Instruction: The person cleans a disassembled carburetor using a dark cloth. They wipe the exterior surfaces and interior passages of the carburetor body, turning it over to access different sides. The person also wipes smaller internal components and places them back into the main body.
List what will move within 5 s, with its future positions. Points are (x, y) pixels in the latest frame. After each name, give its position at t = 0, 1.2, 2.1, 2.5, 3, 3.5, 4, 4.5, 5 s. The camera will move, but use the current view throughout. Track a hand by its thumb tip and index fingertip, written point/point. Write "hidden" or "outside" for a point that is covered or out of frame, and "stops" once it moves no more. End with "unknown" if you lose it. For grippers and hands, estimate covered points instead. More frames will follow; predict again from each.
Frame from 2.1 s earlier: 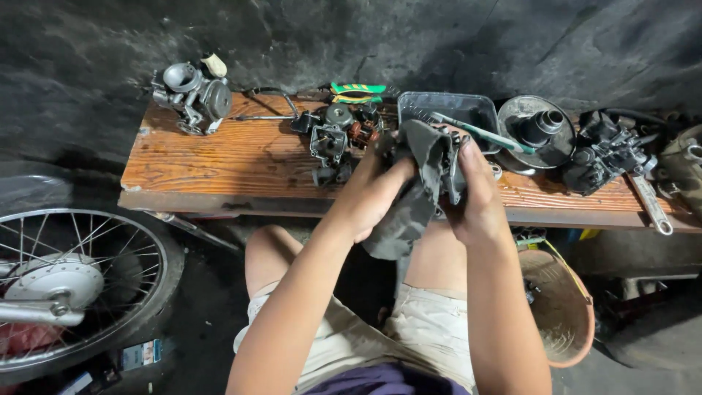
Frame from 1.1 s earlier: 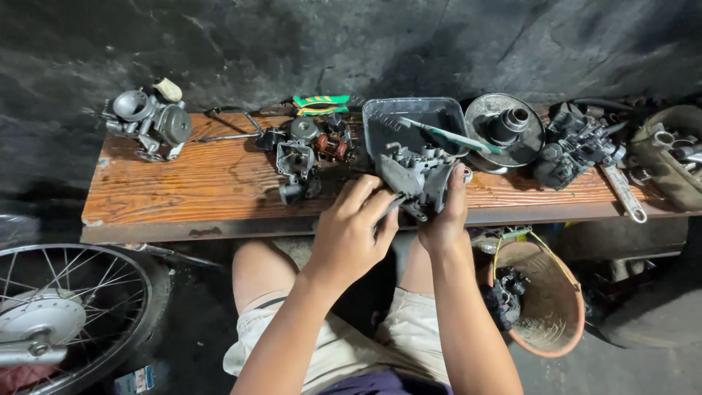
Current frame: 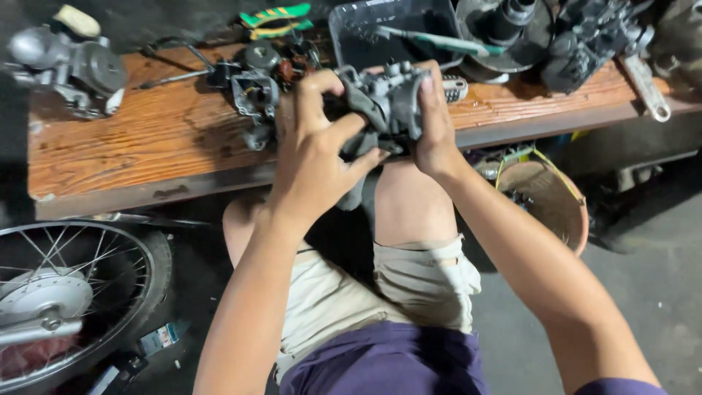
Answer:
dark gray cloth: (360, 126) (361, 127) (353, 134) (310, 133) (354, 150) (343, 107) (338, 110) (322, 99) (329, 122)
gray metal carburetor body: (392, 104) (393, 105) (382, 113) (383, 112) (373, 117) (375, 122) (370, 128) (364, 117) (367, 122)
left hand: (382, 154)/(356, 131) (411, 154)/(363, 132) (346, 155)/(355, 147) (310, 146)/(304, 134) (374, 142)/(348, 159) (356, 125)/(343, 123) (346, 118)/(327, 116) (320, 104)/(321, 90) (347, 143)/(330, 136)
right hand: (425, 78)/(397, 82) (433, 82)/(397, 63) (423, 90)/(385, 69) (429, 86)/(392, 66) (417, 93)/(386, 64) (393, 110)/(384, 64) (376, 120)/(386, 70) (353, 137)/(412, 44) (342, 157)/(398, 57)

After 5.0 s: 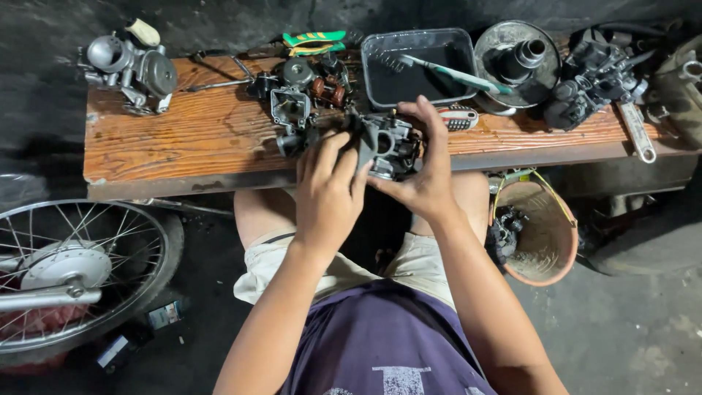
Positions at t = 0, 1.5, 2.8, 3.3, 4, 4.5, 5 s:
dark gray cloth: (358, 143) (364, 119) (374, 134) (391, 128) (392, 116) (382, 124) (393, 123)
gray metal carburetor body: (389, 146) (397, 145) (397, 144) (404, 144) stops
left hand: (371, 162)/(357, 154) (335, 99)/(342, 86) (394, 152)/(388, 146) (397, 157)/(384, 139) (398, 145)/(391, 112) (400, 147)/(383, 119) (392, 152)/(399, 127)
right hand: (364, 172)/(422, 97) (365, 170)/(410, 114) (379, 154)/(413, 114) (374, 161)/(414, 115) (371, 163)/(417, 112) (374, 160)/(413, 110) (375, 163)/(428, 99)

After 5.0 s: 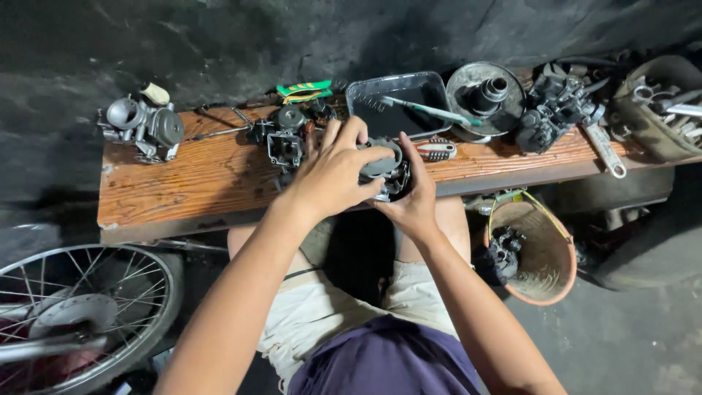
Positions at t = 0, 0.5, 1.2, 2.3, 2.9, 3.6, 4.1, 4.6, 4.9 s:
dark gray cloth: (378, 157) (379, 160) (358, 167) (358, 177) (376, 160) (372, 166) (354, 155) (363, 155) (374, 162)
left hand: (380, 183)/(385, 160) (381, 184)/(378, 155) (373, 195)/(354, 169) (371, 188)/(366, 177) (381, 164)/(376, 127) (371, 161)/(377, 149) (352, 154)/(356, 144) (355, 143)/(348, 135) (381, 186)/(376, 166)
right hand: (366, 194)/(408, 134) (366, 194)/(402, 139) (365, 209)/(396, 155) (373, 202)/(407, 134) (374, 213)/(401, 139) (362, 213)/(394, 143) (359, 213)/(390, 148) (360, 212)/(387, 149) (366, 205)/(392, 150)

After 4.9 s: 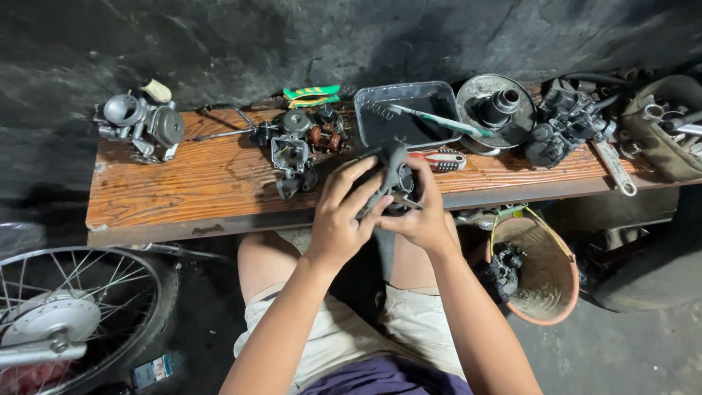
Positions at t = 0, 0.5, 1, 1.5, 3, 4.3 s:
dark gray cloth: (384, 170) (349, 159) (368, 154) (370, 160) (342, 181) (338, 147)
gray metal carburetor body: (395, 189) (387, 187) (385, 188) stops
left hand: (391, 196)/(386, 174) (348, 160)/(343, 160) (356, 162)/(367, 158) (378, 146)/(367, 172) (355, 162)/(366, 163) (341, 150)/(331, 139)

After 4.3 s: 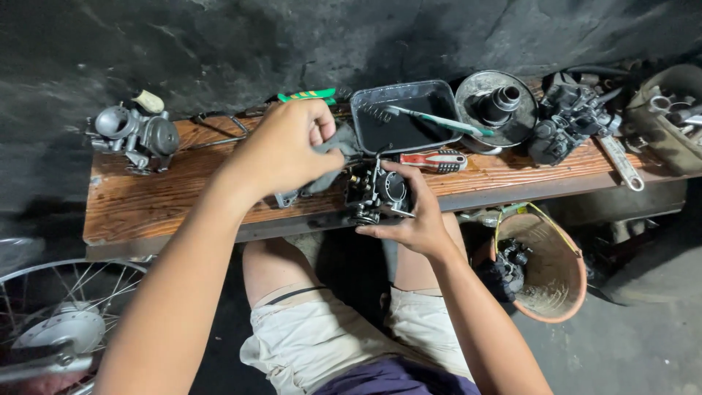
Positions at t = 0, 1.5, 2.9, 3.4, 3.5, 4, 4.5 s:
dark gray cloth: (333, 154) (340, 211) (357, 176) (334, 163) (348, 173) (363, 168) (318, 152)
gray metal carburetor body: (380, 192) (377, 194) (380, 192) (374, 196) (376, 196) (377, 192) (376, 178)
left hand: (337, 156)/(327, 145) (358, 193)/(337, 164) (373, 201)/(365, 183) (348, 170)/(337, 161) (358, 193)/(354, 169) (358, 179)/(365, 166) (309, 147)/(306, 127)
right hand: (364, 229)/(389, 160) (363, 232)/(388, 160) (373, 224)/(385, 134) (375, 230)/(388, 137) (371, 227)/(385, 136) (369, 226)/(394, 131) (372, 216)/(378, 140)

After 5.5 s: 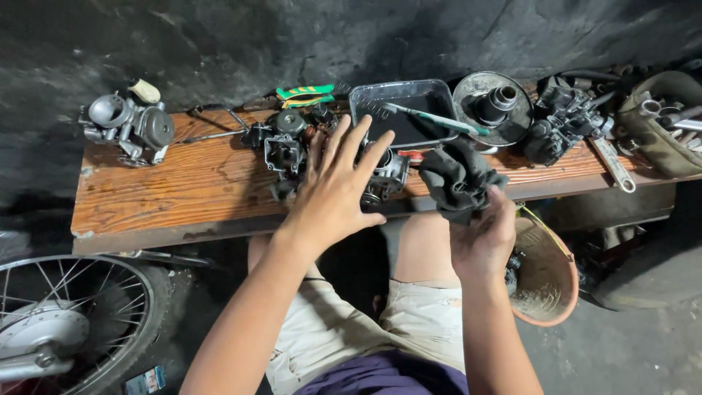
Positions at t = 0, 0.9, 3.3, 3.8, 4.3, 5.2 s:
dark gray cloth: (461, 181) (407, 214) hidden (440, 177) (404, 146) (397, 111)
gray metal carburetor body: (382, 176) (385, 195) (367, 213) (351, 178) (346, 146) (343, 113)
left hand: (379, 223)/(389, 135) (380, 225)/(380, 174) (377, 216)/(340, 191) (385, 196)/(316, 161) (355, 161)/(325, 130) (367, 128)/(310, 82)
right hand: (494, 189)/(475, 166) (386, 219)/(415, 189) unknown

